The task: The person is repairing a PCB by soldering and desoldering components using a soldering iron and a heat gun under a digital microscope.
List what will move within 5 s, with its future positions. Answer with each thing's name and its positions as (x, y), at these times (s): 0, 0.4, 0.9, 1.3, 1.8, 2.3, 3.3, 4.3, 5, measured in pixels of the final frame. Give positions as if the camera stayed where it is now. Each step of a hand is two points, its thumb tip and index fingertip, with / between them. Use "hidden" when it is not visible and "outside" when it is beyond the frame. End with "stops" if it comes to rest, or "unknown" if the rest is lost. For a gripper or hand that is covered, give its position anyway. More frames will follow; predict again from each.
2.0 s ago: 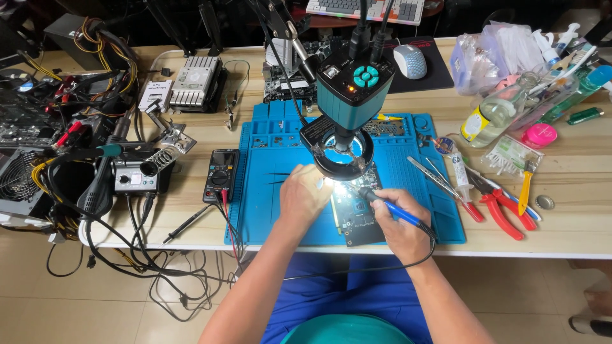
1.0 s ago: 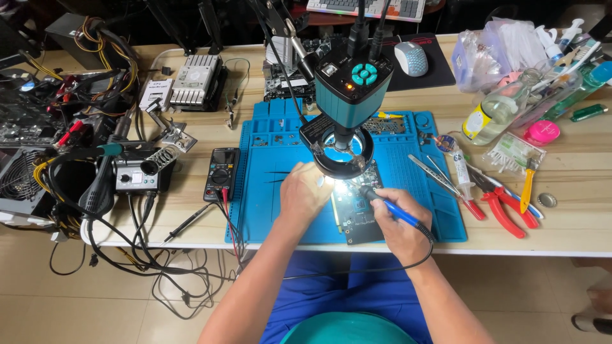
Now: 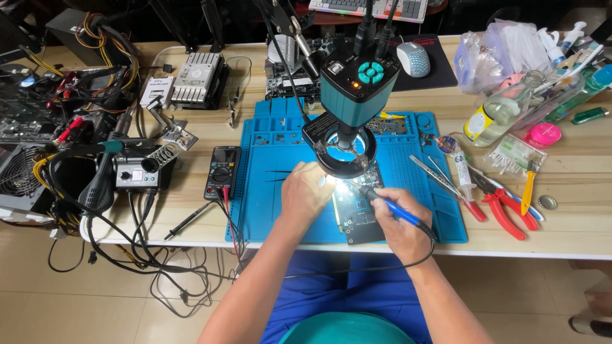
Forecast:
small white spool of solder wick: hidden hidden hidden hidden hidden hidden hidden (304, 182) (270, 195)
left hand: (331, 179)/(324, 186) (330, 180)/(324, 187) (330, 180)/(324, 187) (330, 181)/(323, 187) (330, 181)/(323, 187) (330, 181)/(323, 187) (329, 180)/(323, 187) (314, 177)/(314, 178) (282, 197)/(267, 181)

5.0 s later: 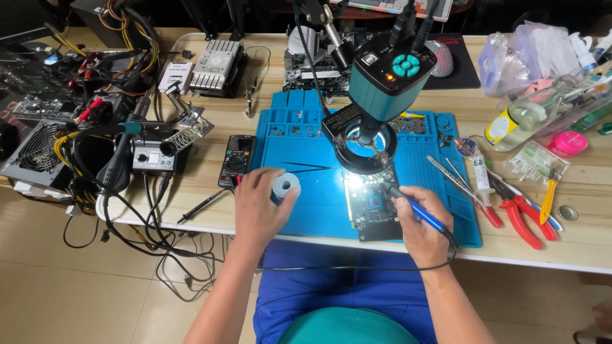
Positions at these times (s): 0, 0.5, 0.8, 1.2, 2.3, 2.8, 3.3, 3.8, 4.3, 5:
small white spool of solder wick: (285, 186) (286, 185) (286, 185) (286, 185) (295, 183) (331, 179) (336, 174) (337, 175) (336, 175) hidden
left hand: (296, 189)/(283, 172) (172, 222)/(165, 218) (85, 213)/(79, 209) (129, 169)/(113, 174) (304, 178)/(302, 174) (346, 173)/(345, 176) (346, 172)/(342, 176) stops

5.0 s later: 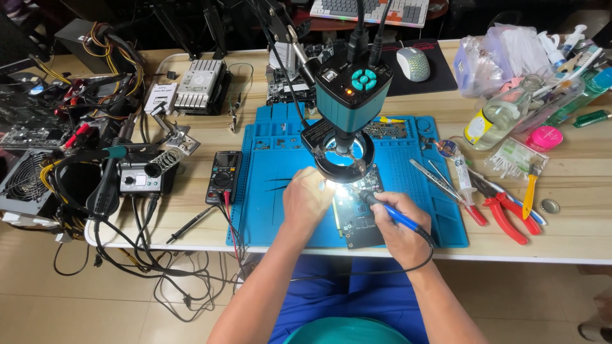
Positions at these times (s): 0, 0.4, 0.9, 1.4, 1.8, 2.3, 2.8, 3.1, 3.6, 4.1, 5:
blue-handled soldering iron: (386, 208) (387, 209) (386, 209) (389, 208) (387, 208) (387, 209) (387, 208) (386, 208) (385, 207) (390, 207) (446, 228)
left hand: (330, 184)/(326, 190) (329, 184)/(328, 188) (330, 184)/(327, 189) (329, 184)/(327, 190) (328, 185)/(327, 189) (329, 186)/(328, 188) (327, 186)/(327, 187) (327, 186)/(327, 188) (328, 186)/(327, 188) (328, 185)/(327, 188) (296, 209)/(285, 196)
right hand: (377, 203)/(375, 196) (377, 203)/(375, 197) (377, 203)/(376, 196) (379, 204)/(377, 197) (376, 204)/(376, 197) (376, 203)/(376, 197) (378, 203)/(377, 197) (376, 203)/(375, 197) (377, 202)/(375, 196) (379, 203)/(379, 195) (439, 227)/(448, 216)

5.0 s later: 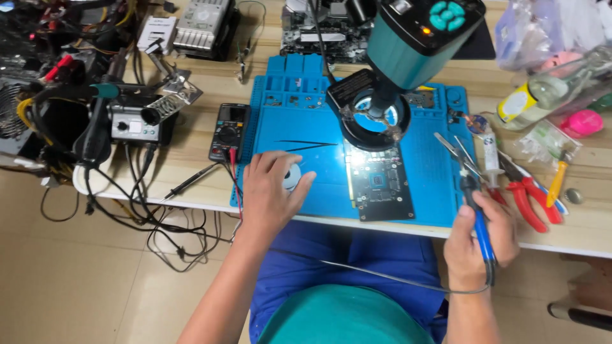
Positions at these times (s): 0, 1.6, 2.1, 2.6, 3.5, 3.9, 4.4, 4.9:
blue-handled soldering iron: (476, 210) (425, 279) (285, 324) (267, 300) (325, 297) (431, 246) (422, 177) (416, 178)
black hot air gun: (94, 137) (44, 217) (157, 256) (241, 286) (283, 305) (284, 225) (314, 177) (318, 171)
left hand: (311, 175)/(300, 160) (59, 253)/(30, 255) unknown
right hand: (469, 209)/(479, 197) (398, 279)/(409, 261) (281, 338)/(257, 336) (274, 313)/(254, 306) (328, 302)/(304, 304) (420, 254)/(421, 221) (414, 167)/(413, 162) (409, 173)/(407, 165)

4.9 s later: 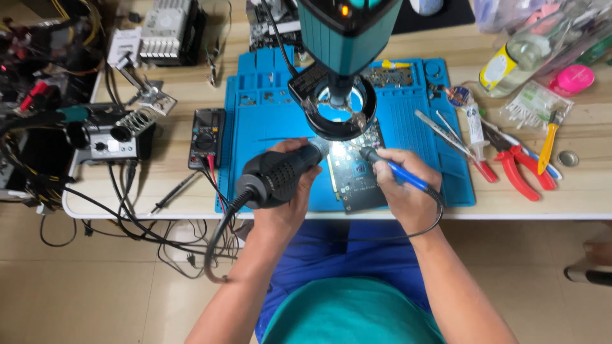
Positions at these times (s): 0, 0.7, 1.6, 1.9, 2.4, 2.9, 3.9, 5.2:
blue-handled soldering iron: (389, 164) (388, 170) (387, 172) (387, 172) (386, 169) (387, 169) (399, 166) (497, 264)
black hot air gun: (281, 172) (291, 172) (290, 172) (290, 171) (281, 161) (285, 160) (280, 170) (453, 267)
left hand: (319, 167)/(303, 147) (326, 168)/(306, 148) (327, 170)/(305, 147) (325, 167)/(303, 145) (318, 159)/(300, 139) (323, 157)/(305, 140) (321, 164)/(301, 144) (400, 312)/(416, 277)
right hand: (381, 161)/(379, 152) (377, 166)/(375, 158) (376, 168)/(375, 160) (376, 168)/(374, 162) (375, 167)/(373, 160) (376, 165)/(374, 158) (390, 161)/(386, 149) (423, 266)/(483, 267)

